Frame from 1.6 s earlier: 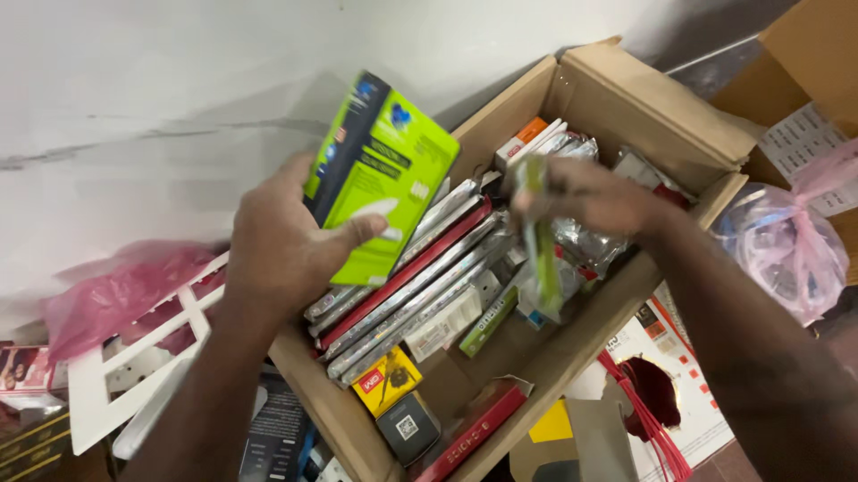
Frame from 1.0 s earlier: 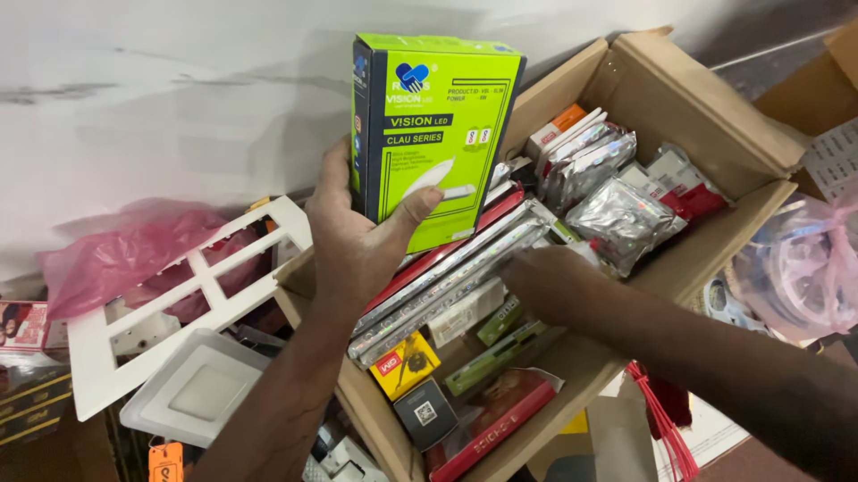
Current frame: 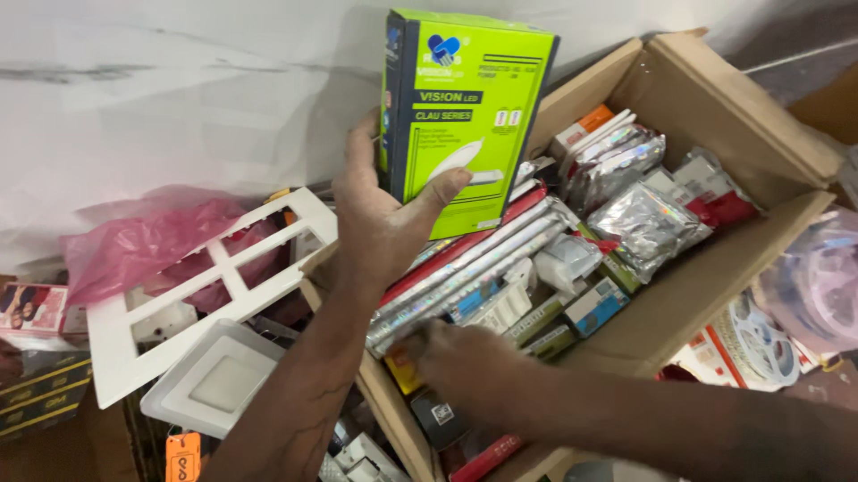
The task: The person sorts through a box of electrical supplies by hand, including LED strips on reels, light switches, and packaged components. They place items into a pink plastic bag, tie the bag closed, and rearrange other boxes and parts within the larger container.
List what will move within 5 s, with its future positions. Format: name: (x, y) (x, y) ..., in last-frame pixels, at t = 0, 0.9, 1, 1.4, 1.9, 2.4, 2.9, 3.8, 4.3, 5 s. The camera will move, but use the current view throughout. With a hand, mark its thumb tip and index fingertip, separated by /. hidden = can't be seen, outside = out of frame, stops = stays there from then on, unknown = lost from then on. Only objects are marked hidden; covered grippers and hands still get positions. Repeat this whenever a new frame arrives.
lime green Vision LED box: (464, 123) (463, 128) (464, 130) (467, 132) (467, 127) (466, 131) (470, 132) (457, 128) (458, 132) (560, 214)
wrapped white switch module: (503, 308) (493, 316) (496, 317) (482, 328) (437, 363) (424, 387) (439, 409) stops
small clear packet with white part: (568, 261) (568, 261) (568, 261) (568, 261) (568, 261) (568, 261) (525, 276) (392, 362) (451, 385) (451, 385)
left hand: (466, 172)/(398, 107) (466, 173)/(398, 109) (467, 175)/(399, 112) (467, 176)/(401, 115) (468, 172)/(399, 109) (466, 173)/(402, 112) (468, 173)/(407, 112) (458, 161)/(402, 110) (462, 169)/(399, 110) (514, 213)/(506, 165)
right hand: (447, 386)/(425, 354) (522, 298)/(522, 282) (525, 284)/(524, 279) (518, 330)/(487, 290) (466, 396)/(462, 340) (443, 435)/(476, 373) (532, 290)/(544, 266) (402, 380)/(407, 349) (570, 296)/(546, 279) (618, 198)/(638, 99)

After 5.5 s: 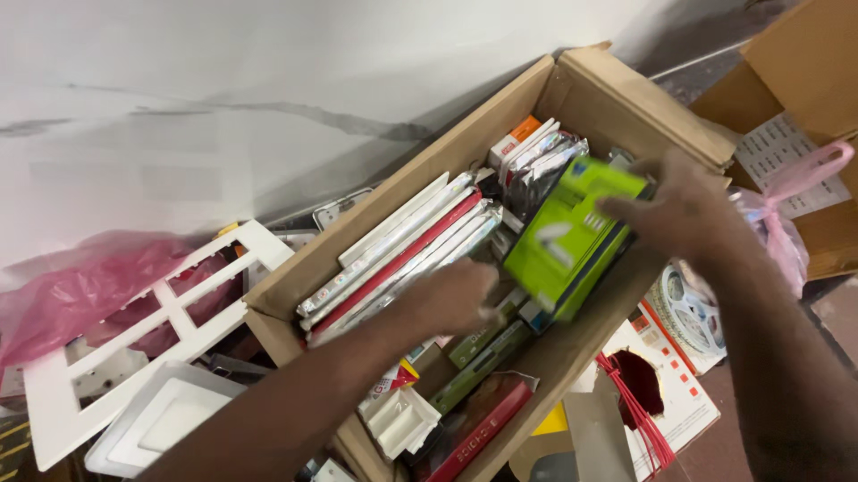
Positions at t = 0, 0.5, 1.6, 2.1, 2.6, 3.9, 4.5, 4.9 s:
lime green Vision LED box: (574, 236) (606, 189) (643, 159) (622, 176) (623, 171) (527, 315) stops
slim green Orbit box: (480, 337) (480, 337) (480, 337) (480, 337) (480, 337) (480, 337) (515, 267) (483, 313)
small blue and white box: (535, 316) (535, 316) (535, 316) (535, 316) (535, 316) (515, 261) (529, 273) (525, 289)
left hand: (497, 323)/(480, 292) (498, 336)/(500, 320) (582, 279)/(584, 254) (501, 319)/(501, 276) (524, 316)/(534, 275) (498, 297)/(485, 249) (487, 319)/(486, 241) (464, 299)/(457, 290)
right hand: (605, 204)/(644, 179) (674, 159)/(698, 151) (741, 148)/(751, 145) (692, 155)/(715, 140) (693, 157)/(709, 144) (542, 284)/(541, 263) (538, 270)/(532, 246) (591, 443)/(620, 416)

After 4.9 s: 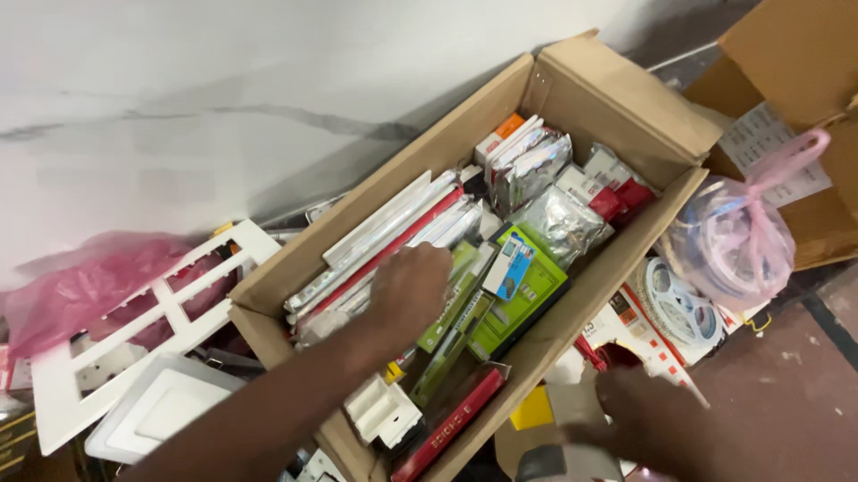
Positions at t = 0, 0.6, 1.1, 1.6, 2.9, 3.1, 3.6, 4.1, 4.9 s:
large open cardboard box of supplies: (469, 268) (469, 268) (469, 268) (474, 287) (492, 272) (490, 277) (529, 292) (587, 301) (582, 315)
slim green Orbit box: (453, 301) (434, 313) (431, 318) (492, 284) stops
open gray carton with yellow flap: (550, 431) outside outside hidden hidden hidden hidden hidden hidden
white GCrest box of red wire: (627, 368) (627, 368) (627, 368) (627, 368) (627, 368) (615, 399) (620, 410) stops
left hand: (444, 288)/(437, 280) (442, 287)/(429, 270) (435, 296)/(421, 274) (401, 300)/(361, 258) (337, 401)/(332, 407) (338, 394)/(333, 399) (549, 397)/(512, 374) (574, 371)/(527, 376) (579, 448)/(585, 445)
right hand: (566, 426)/(598, 400) outside/(707, 468) (715, 445)/(712, 402) (591, 365)/(567, 292) (619, 379)/(643, 340) (611, 474)/(618, 428) (604, 320)/(608, 314) (592, 330)/(610, 298) (623, 395)/(611, 391)

